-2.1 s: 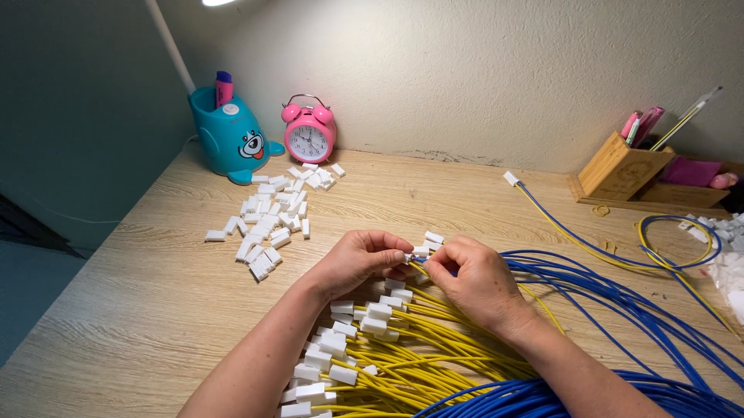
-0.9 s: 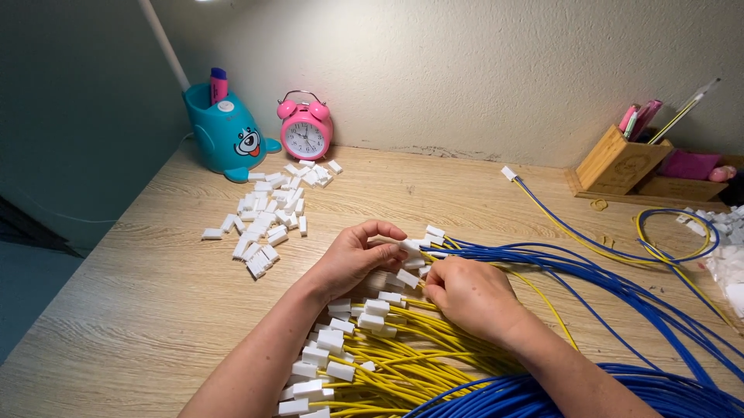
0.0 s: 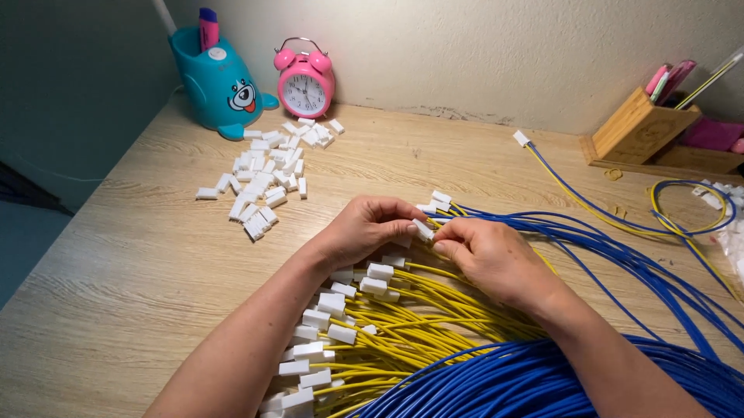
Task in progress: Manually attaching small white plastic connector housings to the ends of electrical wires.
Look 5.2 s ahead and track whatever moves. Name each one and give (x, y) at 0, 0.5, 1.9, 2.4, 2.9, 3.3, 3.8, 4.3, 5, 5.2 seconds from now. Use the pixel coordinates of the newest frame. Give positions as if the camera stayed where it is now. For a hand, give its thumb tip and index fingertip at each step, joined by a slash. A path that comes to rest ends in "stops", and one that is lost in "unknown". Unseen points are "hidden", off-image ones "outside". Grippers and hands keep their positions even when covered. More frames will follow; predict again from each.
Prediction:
blue wire with metal terminal: hidden (438, 377) (464, 231) (466, 233) (465, 232) (457, 230) (455, 231) (449, 233) (436, 226) (449, 221)
left hand: (418, 234)/(424, 221) (418, 226)/(426, 219) (415, 219)/(420, 216) stops
right hand: (441, 246)/(436, 248) (436, 375)/(443, 368) (474, 238)/(471, 250) (480, 241)/(471, 245) (477, 240)/(472, 245) (467, 237)/(464, 243) (465, 237)/(463, 243) (454, 239)/(458, 245) (439, 228)/(439, 234) (441, 224)/(438, 219)

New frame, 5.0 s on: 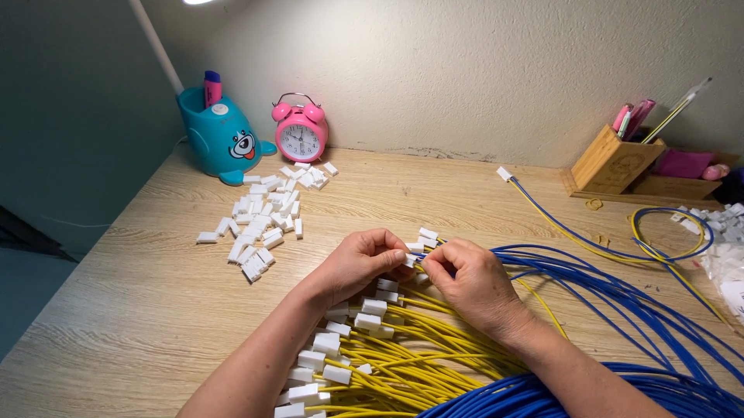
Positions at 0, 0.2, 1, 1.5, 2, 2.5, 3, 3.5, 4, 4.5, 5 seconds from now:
blue wire with metal terminal: hidden hidden hidden hidden hidden (424, 415) (400, 343) (450, 268) (454, 271) (453, 268) (436, 272)
left hand: (405, 254)/(408, 253) (406, 252)/(408, 251) (396, 238)/(408, 253) (404, 256)/(416, 249) stops
right hand: (427, 263)/(428, 268) (428, 259)/(425, 254) (435, 279)/(439, 290) (440, 276)/(438, 292) (438, 284)/(439, 288) (418, 416)/(430, 414) (426, 346)/(413, 349) (459, 273)/(454, 275) (466, 277)/(464, 276) (466, 276)/(465, 274) (441, 278)/(442, 279)

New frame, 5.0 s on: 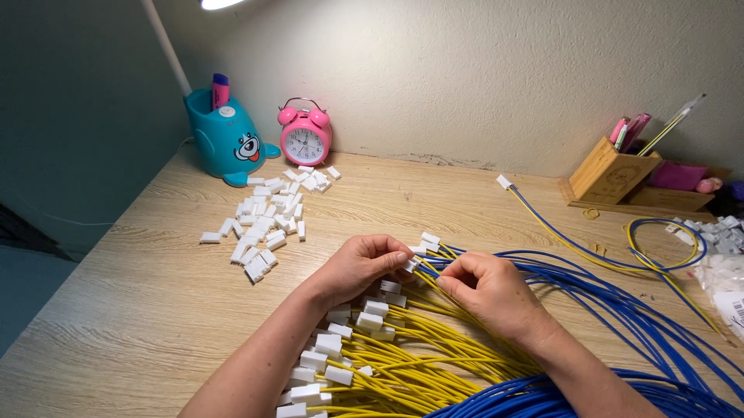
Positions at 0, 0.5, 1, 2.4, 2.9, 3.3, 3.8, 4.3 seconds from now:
right hand: (442, 282)/(443, 283) (433, 276)/(437, 287) (422, 302)/(423, 300) (446, 286)/(446, 293) (441, 282)/(445, 293) (443, 284)/(447, 298) (445, 281)/(453, 301) outside

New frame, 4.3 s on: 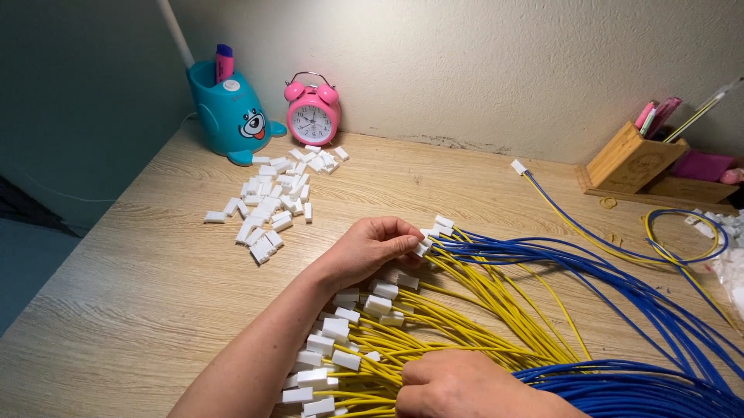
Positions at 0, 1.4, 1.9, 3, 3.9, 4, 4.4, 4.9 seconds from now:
white connector on yellow wire: (408, 281) (408, 281) (408, 281) (408, 281) (408, 281) (408, 281) (411, 277) (427, 257)
blue wire with metal terminal: hidden (448, 254) (445, 259) (433, 254) (442, 250) hidden hidden hidden
left hand: (416, 241)/(421, 241) (415, 243)/(422, 238) (416, 241)/(422, 238) (416, 241)/(419, 237) (412, 238)/(424, 229) (413, 238)/(426, 230) (416, 239)/(427, 232) (426, 259)/(433, 240)
right hand: outside/(422, 407) (459, 255)/(453, 263) (451, 266)/(453, 265) (437, 254)/(439, 257) (442, 261)/(445, 258) (433, 287)/(440, 283) (434, 285)/(450, 284) (444, 272)/(460, 279)

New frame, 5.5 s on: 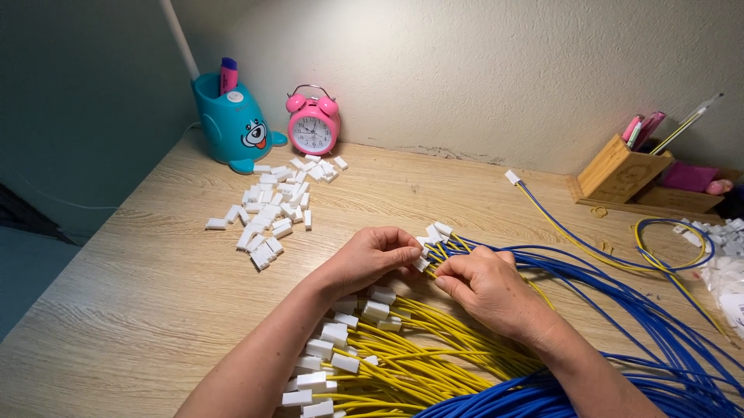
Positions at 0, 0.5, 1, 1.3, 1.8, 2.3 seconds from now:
blue wire with metal terminal: hidden hidden (429, 410) (465, 403) (419, 363) (440, 264)
right hand: (438, 280)/(445, 287) (425, 381)/(435, 373) (425, 408)/(440, 405) (481, 417)/(472, 408) (448, 360)/(442, 361) (453, 269)/(448, 279)

